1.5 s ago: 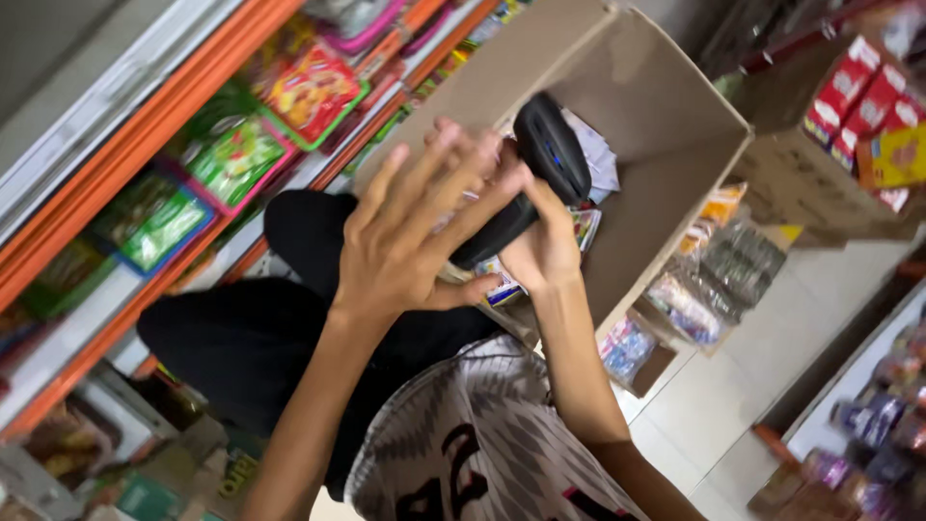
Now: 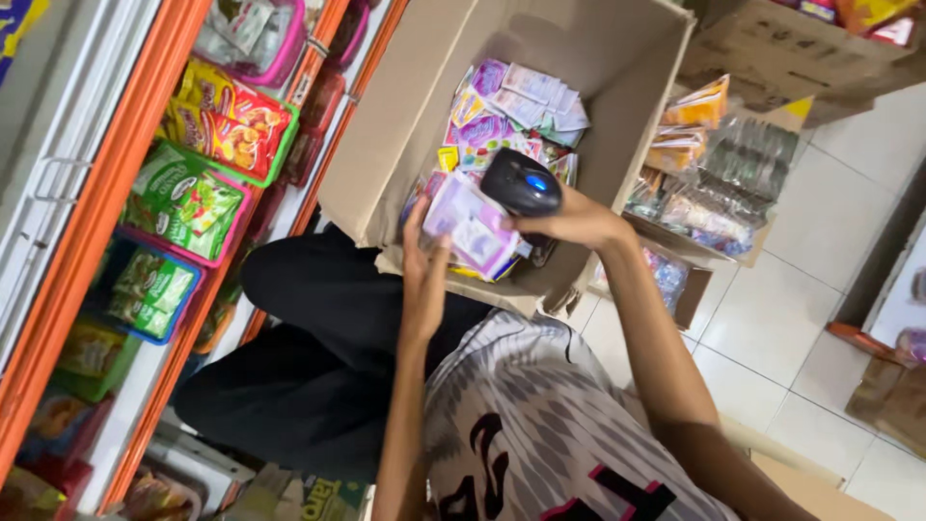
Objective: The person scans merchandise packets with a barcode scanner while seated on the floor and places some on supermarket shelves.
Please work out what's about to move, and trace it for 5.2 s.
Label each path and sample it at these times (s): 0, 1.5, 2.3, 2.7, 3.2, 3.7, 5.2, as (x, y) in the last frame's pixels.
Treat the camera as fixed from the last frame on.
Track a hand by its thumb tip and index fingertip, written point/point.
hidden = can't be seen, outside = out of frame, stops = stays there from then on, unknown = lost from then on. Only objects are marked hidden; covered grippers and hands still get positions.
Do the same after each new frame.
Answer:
black barcode scanner: (521, 182) (760, 451) (663, 371) (503, 312) (526, 219) (517, 227) hidden
purple Nutrijell packet: (470, 224) (658, 298) (578, 194) (458, 216) (471, 127) (421, 176) hidden
left hand: (445, 243)/(423, 208) (645, 279)/(635, 278) (587, 220)/(580, 213) (423, 197)/(428, 185) (456, 118)/(454, 114) (403, 169)/(407, 165) unknown
right hand: (509, 232)/(513, 196) (751, 491)/(758, 455) (664, 411)/(663, 374) (511, 352)/(505, 315) (537, 259)/(548, 247) (520, 253)/(520, 224) outside

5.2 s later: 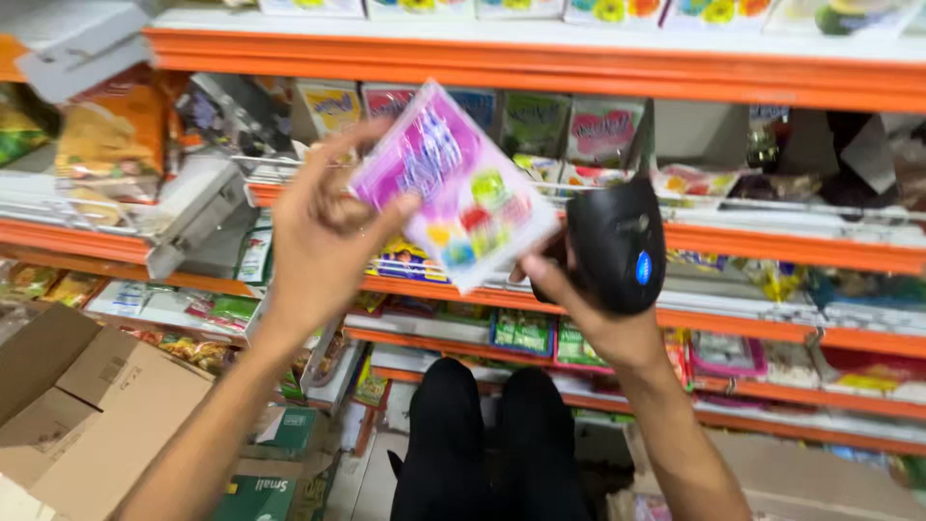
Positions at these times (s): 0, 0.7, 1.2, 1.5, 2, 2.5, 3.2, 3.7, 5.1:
black barcode scanner: (615, 246) (454, 154) (414, 145) (405, 127) (853, 469) outside outside outside (521, 373)
purple Nutrijell packet: (451, 185) outside outside outside hidden hidden hidden hidden hidden
pink Nutrijell packet: hidden hidden hidden hidden hidden hidden outside (711, 501) (521, 319)
left hand: (407, 208)/(381, 135) outside outside outside (730, 441)/(746, 417) outside outside (686, 470)/(664, 476) (508, 308)/(511, 308)
right hand: (528, 269)/(552, 245) (473, 172)/(463, 100) (403, 164)/(411, 88) (390, 141)/(402, 54) (823, 503)/(828, 413) outside outside (721, 519)/outside (512, 376)/(518, 367)

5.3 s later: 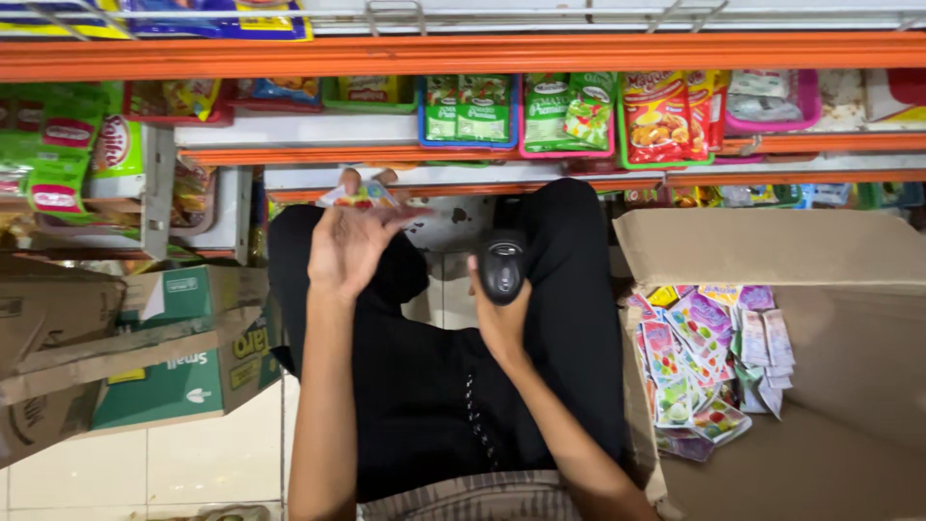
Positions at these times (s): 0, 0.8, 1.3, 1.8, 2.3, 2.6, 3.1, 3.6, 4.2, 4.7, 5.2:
black barcode scanner: (502, 268) (593, 254) hidden (262, 90) (293, 143) (286, 125) (604, 223) (837, 313) (741, 303) (852, 407) (610, 353)
pink Nutrijell packet: (369, 200) (476, 297) hidden hidden hidden hidden hidden hidden hidden hidden hidden
pink Nutrijell packet: (660, 352) (660, 352) (660, 352) (660, 352) (660, 352) (660, 352) (660, 352) (660, 352) (714, 327) (759, 402) (515, 331)
left hand: (348, 196)/(360, 195) (424, 330)/(411, 344) unknown
right hand: (471, 262)/(475, 284) (502, 286)/(539, 260) unknown

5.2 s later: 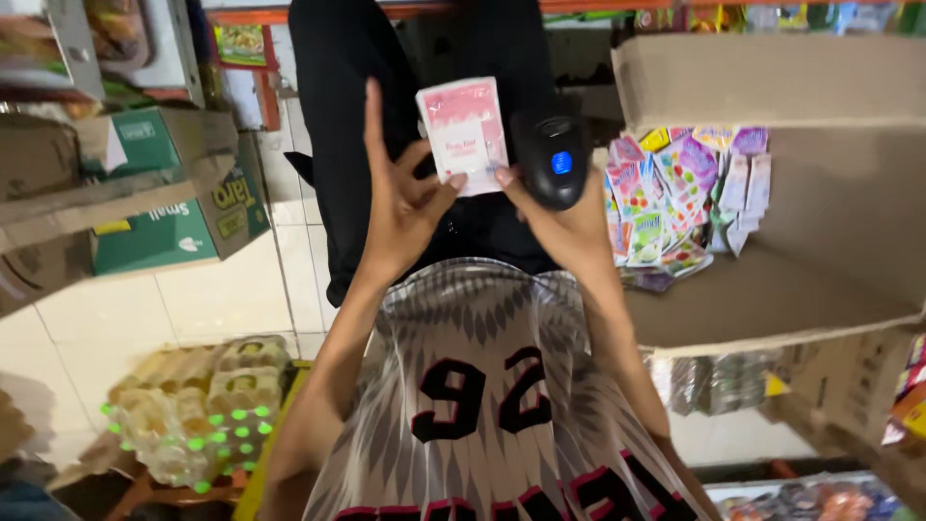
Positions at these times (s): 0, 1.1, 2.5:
black barcode scanner: (551, 156) (505, 211) (607, 162)
pink Nutrijell packet: (464, 136) (423, 114) (388, 141)
left hand: (465, 180)/(387, 91) (429, 160)/(367, 65) (433, 153)/(434, 104)
right hand: (500, 178)/(526, 179) (475, 229)/(481, 246) (562, 180)/(570, 186)

